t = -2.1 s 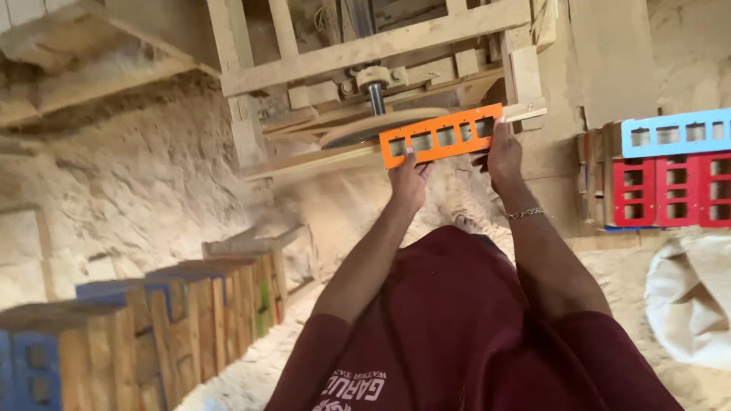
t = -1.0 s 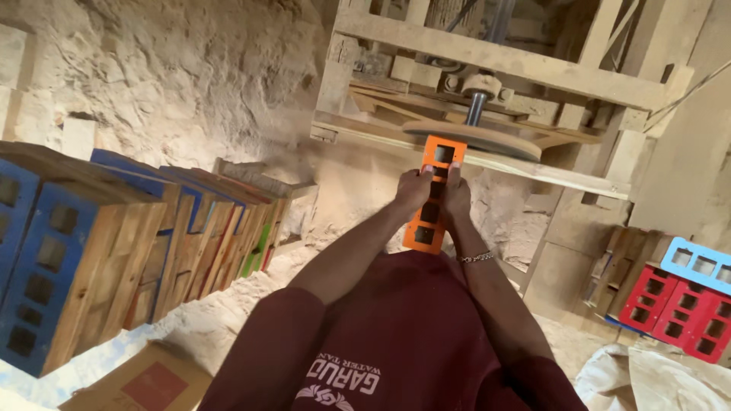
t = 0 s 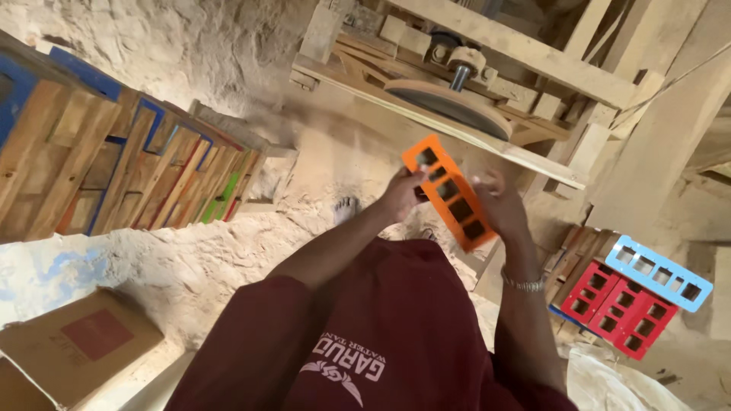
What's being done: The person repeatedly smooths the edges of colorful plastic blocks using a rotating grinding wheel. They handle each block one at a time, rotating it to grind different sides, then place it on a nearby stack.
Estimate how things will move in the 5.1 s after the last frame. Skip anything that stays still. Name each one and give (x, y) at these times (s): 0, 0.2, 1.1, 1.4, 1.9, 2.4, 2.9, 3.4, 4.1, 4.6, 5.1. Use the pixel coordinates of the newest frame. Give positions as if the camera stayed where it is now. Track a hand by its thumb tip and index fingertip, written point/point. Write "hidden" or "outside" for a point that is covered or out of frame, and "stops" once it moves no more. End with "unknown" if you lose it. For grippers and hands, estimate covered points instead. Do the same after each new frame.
orange-faced wooden block with square holes: (450, 192) (442, 165) (453, 162) (423, 176) (406, 198) (412, 176) (388, 140) (407, 209) (400, 173) (395, 155) (453, 173)
left hand: (422, 177)/(424, 169) (413, 144)/(420, 143) (426, 143)/(427, 148) (418, 140)/(426, 150) (396, 199)/(390, 166) (374, 194)/(380, 198) (351, 127)/(351, 126) (347, 179)/(363, 170) (361, 193)/(368, 197) (351, 143)/(352, 144) (425, 159)/(427, 160)
right hand: (475, 188)/(486, 182) (496, 186)/(473, 185) (496, 185)/(477, 192) (442, 221)/(426, 220) (447, 187)/(442, 184) (451, 139)/(457, 159) (442, 141)/(436, 151) (436, 243)/(456, 224) (441, 143)/(458, 156) (444, 169)/(441, 175) (497, 195)/(487, 196)

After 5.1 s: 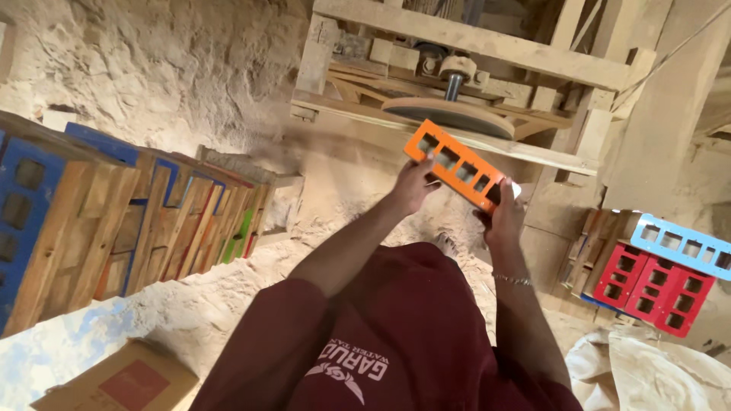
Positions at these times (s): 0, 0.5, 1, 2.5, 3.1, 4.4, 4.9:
orange-faced wooden block with square holes: (460, 168) (425, 178) (437, 182) (383, 137) (377, 158) (721, 289) hidden
left hand: (431, 160)/(432, 160) (417, 153)/(424, 162) (423, 144)/(429, 142) (350, 143)/(351, 150) (352, 157)/(352, 164) (405, 253)/(392, 242) (367, 183)/(373, 167)
right hand: (508, 181)/(499, 183) (460, 216)/(441, 216) (471, 206)/(454, 205) (436, 140)/(426, 149) (434, 154)/(424, 162) (678, 276)/(674, 304) (541, 283)/(553, 278)

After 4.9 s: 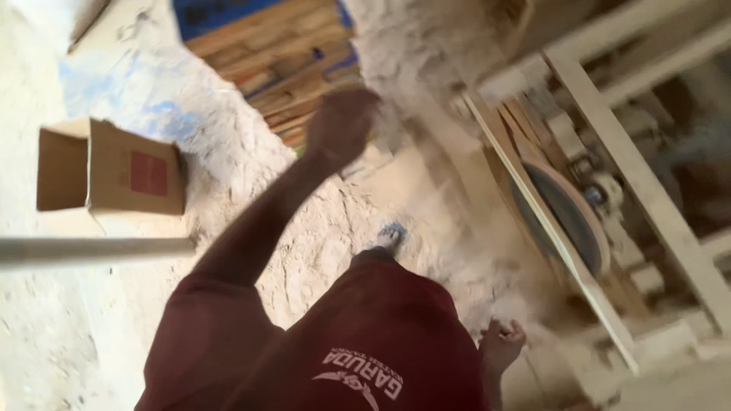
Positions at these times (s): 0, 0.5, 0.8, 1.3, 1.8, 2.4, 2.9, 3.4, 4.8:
blue-faced wooden block with square holes: (246, 14) (99, 27) (165, 81) (331, 157) (407, 133) (409, 114) (486, 184) (433, 212) (456, 205)
left hand: (361, 122)/(371, 110) (112, 50)/(84, 21) (150, 74)/(170, 91) (300, 163)/(323, 171) (380, 126)/(376, 131) (386, 107)/(385, 109) (465, 173)/(464, 178) (414, 216)/(417, 179) (460, 184)/(463, 189)
right hand: (495, 317)/(511, 321) (411, 208)/(423, 205) (340, 200)/(353, 176) (342, 189)/(359, 166) (442, 167)/(422, 161) (453, 129)/(429, 140) (538, 211)/(502, 219) (447, 199)/(476, 198) (467, 186)/(456, 200)

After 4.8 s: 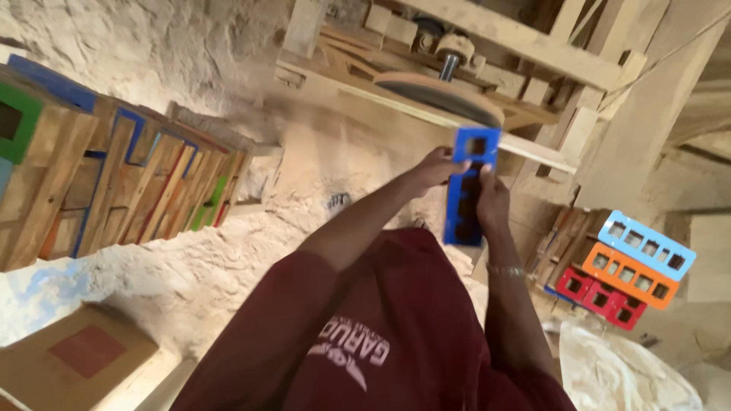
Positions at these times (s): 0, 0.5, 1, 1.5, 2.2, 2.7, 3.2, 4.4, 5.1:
blue-faced wooden block with square holes: (471, 186) (406, 127) (407, 116) (497, 156) (434, 188) (440, 168) (495, 183) (461, 154) (462, 142)
left hand: (470, 165)/(469, 167) (374, 126)/(375, 124) (378, 113)/(378, 107) (465, 149)/(461, 145) (427, 171)/(431, 173) (438, 142)/(435, 157) (497, 159)/(486, 173) (433, 126)/(432, 133) (430, 127)/(432, 136)
right hand: (485, 168)/(469, 181) (467, 149)/(440, 167) (464, 132)/(440, 147) (561, 175)/(531, 188) (455, 164)/(436, 175) (462, 141)/(438, 157) (524, 162)/(496, 173) (511, 176)/(489, 184) (507, 171)/(484, 180)

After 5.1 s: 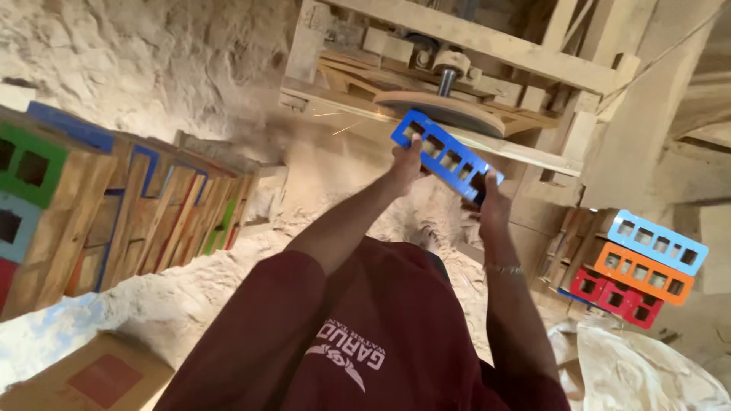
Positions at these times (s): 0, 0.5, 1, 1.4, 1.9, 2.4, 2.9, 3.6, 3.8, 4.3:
blue-faced wooden block with square holes: (447, 158) (410, 219) (397, 188) (402, 174) (380, 174) (407, 221) (449, 168) (446, 161) (420, 180) (404, 190)
left hand: (416, 145)/(418, 154) (410, 205)/(411, 173) (351, 206)/(358, 208) (361, 190)/(370, 198) (335, 166)/(331, 157) (361, 205)/(365, 180) (418, 146)/(425, 146) (420, 137)/(420, 140) (414, 139)/(420, 142) (407, 172)/(407, 159)
right hand: (491, 183)/(471, 193) (431, 223)/(452, 197) (441, 165)/(430, 166) (435, 139)/(439, 155) (427, 185)/(429, 178) (444, 247)/(459, 229) (489, 180)/(480, 185) (486, 169)/(477, 176) (456, 198)/(440, 201) (434, 170)/(425, 165)

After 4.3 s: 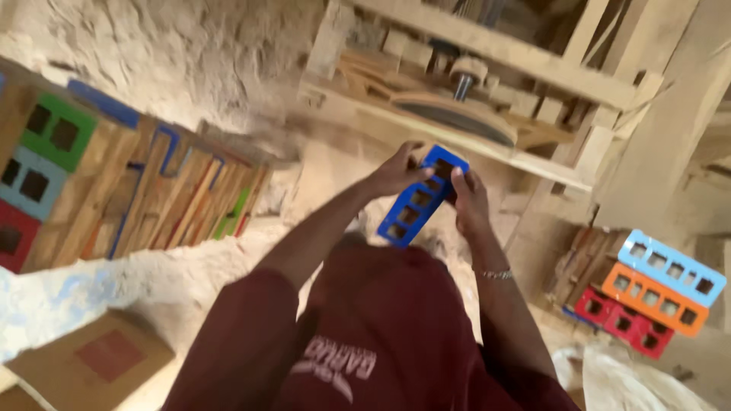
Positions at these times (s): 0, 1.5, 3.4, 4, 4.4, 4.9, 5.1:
blue-faced wooden block with square holes: (423, 196) (563, 305) hidden hidden (692, 356) stops
blue-faced wooden block with square holes and one round hole: hidden hidden hidden (220, 184) (456, 247) (482, 222) (472, 169)
left hand: (427, 179)/(427, 166) (486, 292)/(503, 264) (160, 177)/(150, 183) (273, 204)/(239, 198) (430, 232)/(433, 237) (446, 215)/(442, 219) (440, 164)/(436, 168)
right hand: (454, 179)/(445, 173) (570, 321)/(571, 303) (545, 257)/(567, 250) (500, 263)/(504, 245) (488, 281)/(490, 252) (532, 238)/(511, 232) (522, 188)/(497, 186)

